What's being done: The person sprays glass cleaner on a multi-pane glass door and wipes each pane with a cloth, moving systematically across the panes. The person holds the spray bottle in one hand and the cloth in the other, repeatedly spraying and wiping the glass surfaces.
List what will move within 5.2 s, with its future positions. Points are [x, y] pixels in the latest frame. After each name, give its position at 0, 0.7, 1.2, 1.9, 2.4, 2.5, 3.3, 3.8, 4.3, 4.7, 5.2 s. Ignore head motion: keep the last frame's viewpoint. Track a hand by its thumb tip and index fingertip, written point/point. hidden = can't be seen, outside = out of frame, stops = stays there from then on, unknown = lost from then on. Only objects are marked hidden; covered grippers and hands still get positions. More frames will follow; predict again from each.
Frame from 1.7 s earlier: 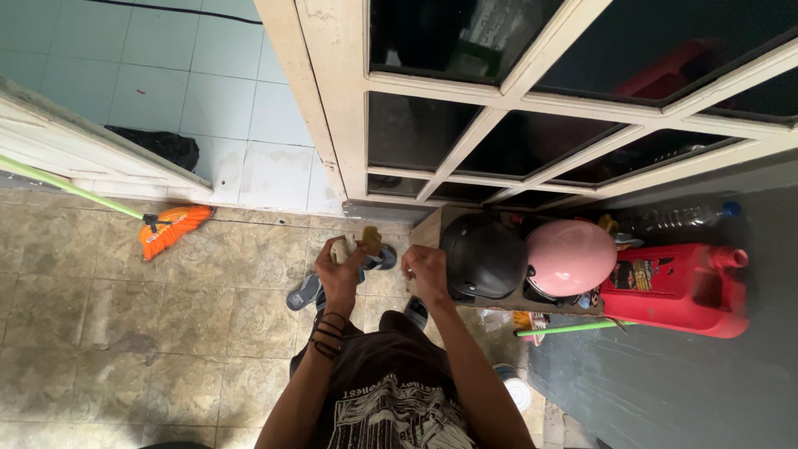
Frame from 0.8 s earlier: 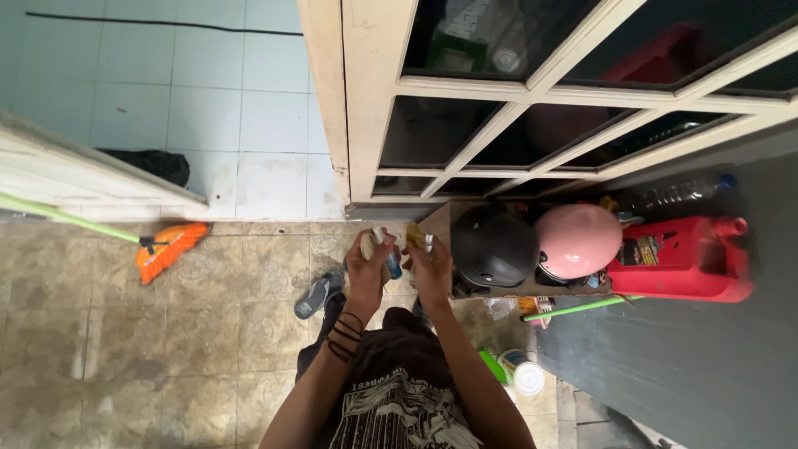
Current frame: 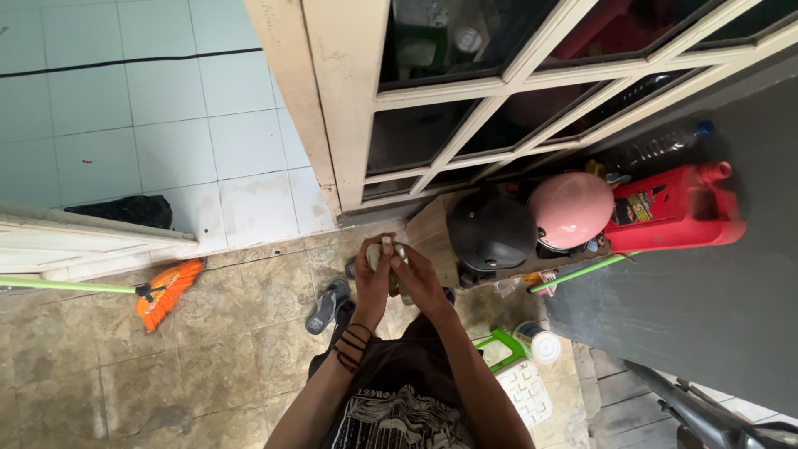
beige wiping cloth: [373, 256] [475, 242] [436, 199] [402, 164] [394, 162] [393, 161] [394, 169] [397, 182] [406, 181] [406, 184] [412, 168]
bunch of small spray bottles: [394, 259] [489, 233] [521, 232] [514, 225] [511, 224] [511, 223] [516, 222] [531, 225] [540, 231] stops
left hand: [390, 245]/[391, 238] [474, 243]/[462, 232] [435, 199]/[427, 192] [406, 167]/[404, 169] [399, 159]/[389, 165] [400, 160]/[390, 164] [401, 173]/[396, 170] [406, 177]/[395, 178] [415, 184]/[407, 184] [414, 183]/[408, 179] [418, 174]/[413, 172]
right hand: [394, 258]/[386, 246] [483, 227]/[475, 224] [515, 223]/[505, 216] [510, 215]/[501, 210] [509, 213]/[500, 209] [509, 213]/[500, 208] [515, 211]/[506, 205] [529, 214]/[520, 209] [537, 223]/[529, 217] stops

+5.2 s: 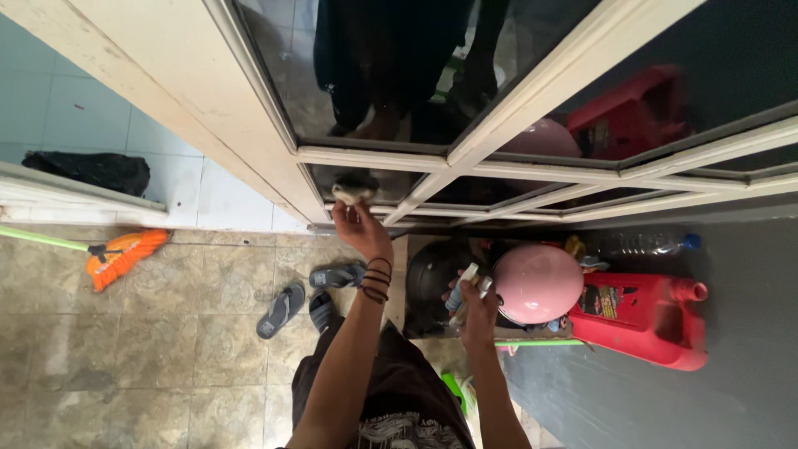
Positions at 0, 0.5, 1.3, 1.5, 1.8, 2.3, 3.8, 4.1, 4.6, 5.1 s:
beige wiping cloth: [353, 193] [333, 204] [340, 183] [333, 178] [387, 181] [379, 175] [400, 191] [355, 187] [401, 189] [395, 179]
bunch of small spray bottles: [465, 292] [470, 290] [458, 284] [459, 284] [458, 282] [465, 285] [483, 298] stops
left hand: [358, 201]/[354, 197] [337, 203]/[329, 203] [346, 188]/[335, 182] [338, 189]/[327, 181] [375, 190]/[386, 178] [367, 187]/[372, 174] [391, 204]/[394, 190] [359, 200]/[349, 185] [395, 211]/[401, 199] [388, 191]/[395, 180]
right hand: [464, 283]/[464, 273] [469, 282]/[467, 271] [459, 273]/[457, 264] [460, 273]/[457, 263] [459, 273]/[456, 263] [466, 276]/[463, 266] [485, 287]/[480, 277] stops

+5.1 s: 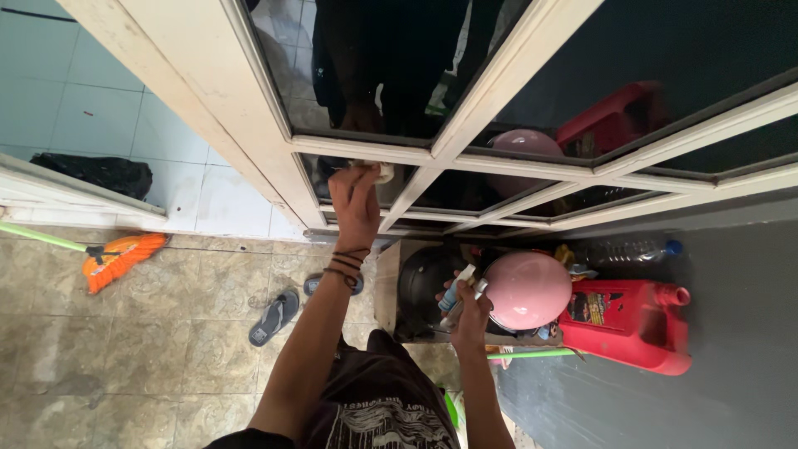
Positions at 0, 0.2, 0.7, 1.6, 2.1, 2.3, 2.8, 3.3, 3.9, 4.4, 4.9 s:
beige wiping cloth: [377, 172] [398, 198] [387, 197] [349, 173] [352, 164] [339, 157] [345, 158] [408, 166] [397, 189] [397, 183] [401, 213]
bunch of small spray bottles: [459, 293] [459, 292] [456, 283] [457, 270] [456, 269] [455, 272] [454, 276] stops
left hand: [370, 184]/[376, 172] [385, 212]/[405, 190] [377, 216]/[396, 197] [345, 182]/[342, 168] [346, 174]/[338, 158] [336, 168]/[330, 151] [345, 163]/[332, 147] [408, 173]/[397, 158] [387, 199]/[401, 182] [386, 192]/[399, 174] [388, 218]/[384, 205]
right hand: [462, 282]/[458, 273] [461, 282]/[458, 273] [458, 272]/[454, 261] [459, 256]/[455, 247] [459, 257]/[455, 248] [458, 261]/[454, 251] [458, 266]/[454, 256] stops

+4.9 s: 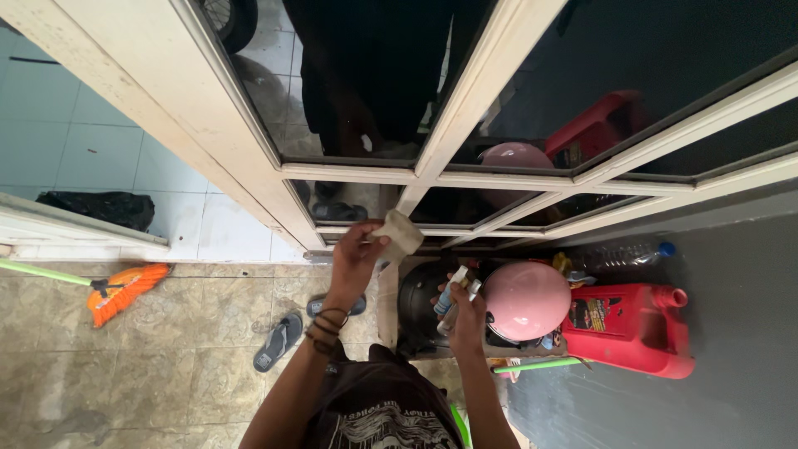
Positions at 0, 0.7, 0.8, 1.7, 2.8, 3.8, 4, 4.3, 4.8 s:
beige wiping cloth: [398, 234] [356, 251] [338, 244] [310, 181] [372, 211] [360, 201] [363, 194] [363, 197] [349, 215]
bunch of small spray bottles: [454, 296] [456, 298] [457, 299] [456, 299] [429, 315] [359, 357] stops
left hand: [385, 241]/[380, 228] [355, 249]/[352, 239] [331, 240]/[326, 232] [337, 187]/[298, 180] [353, 227]/[379, 213] [327, 213]/[354, 202] [322, 194]/[339, 190] [328, 213]/[353, 200] [334, 213]/[360, 198]
right hand: [456, 286]/[451, 276] [457, 287]/[453, 277] [459, 288]/[454, 278] [458, 290]/[453, 281] [436, 307]/[431, 301] [368, 350]/[362, 342] [367, 357]/[363, 348] [368, 355]/[369, 343] [364, 354]/[367, 341]

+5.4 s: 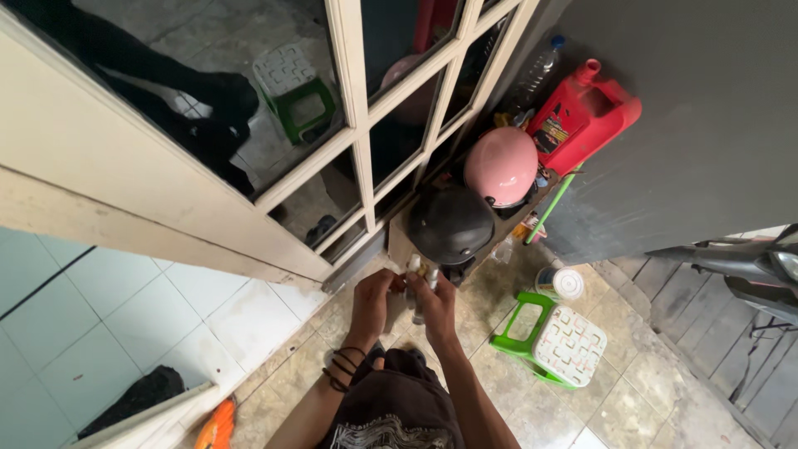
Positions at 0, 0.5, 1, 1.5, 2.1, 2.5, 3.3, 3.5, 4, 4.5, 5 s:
beige wiping cloth: [395, 306] [404, 328] [345, 310] [343, 303] [351, 282] [367, 285] [384, 211] [334, 194] [334, 200] [314, 216] [303, 222]
bunch of small spray bottles: [420, 282] [402, 277] [360, 261] [350, 256] [346, 245] [356, 247] [347, 264] [326, 249] [333, 268] [340, 286] [326, 289]
left hand: [390, 277]/[402, 285] [389, 275]/[401, 261] [354, 263]/[370, 263] [352, 257]/[365, 255] [347, 239]/[355, 241] [359, 239]/[365, 245] [347, 258]/[351, 259] [336, 257]/[337, 258] [335, 273]/[337, 265] [339, 282]/[343, 268] [336, 288]/[336, 264]
right hand: [415, 277]/[410, 278] [398, 276]/[392, 270] [362, 258]/[375, 233] [378, 248]/[386, 232] [346, 278]/[364, 260] [359, 291]/[382, 265] [396, 215]/[403, 201] [329, 202]/[338, 184] [334, 200]/[339, 196] [310, 218]/[317, 212] [300, 229]/[305, 224]

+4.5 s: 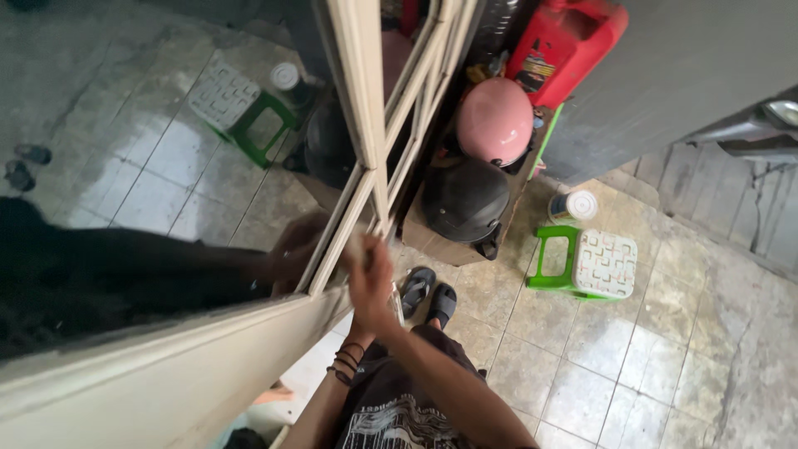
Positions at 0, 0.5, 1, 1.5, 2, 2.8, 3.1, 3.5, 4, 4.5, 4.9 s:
beige wiping cloth: [355, 252] [353, 265] [349, 267] [354, 256] [363, 249] [363, 257] [353, 247] [366, 218] [380, 206] [361, 212] [357, 227]
bunch of small spray bottles: [393, 299] [382, 308] [371, 318] [400, 341] [390, 350] [387, 345] [391, 347] [385, 343] [378, 327] [377, 334] [377, 345]
left hand: [391, 296]/[387, 280] [393, 304]/[381, 281] [372, 312]/[373, 308] [396, 337]/[399, 335] [382, 348]/[382, 341] [381, 340]/[385, 334] [380, 342]/[384, 337] [377, 339]/[384, 333] [369, 319]/[373, 313] [367, 326]/[372, 323] [364, 339]/[367, 333]
right hand: [353, 256]/[357, 247] [353, 274]/[356, 267] [352, 261]/[353, 253] [360, 267]/[348, 265] [367, 260]/[358, 262] [368, 271]/[359, 269] [357, 259]/[349, 262] [370, 225]/[362, 227] [388, 216]/[378, 216] [372, 225]/[358, 226] [358, 236]/[352, 234]

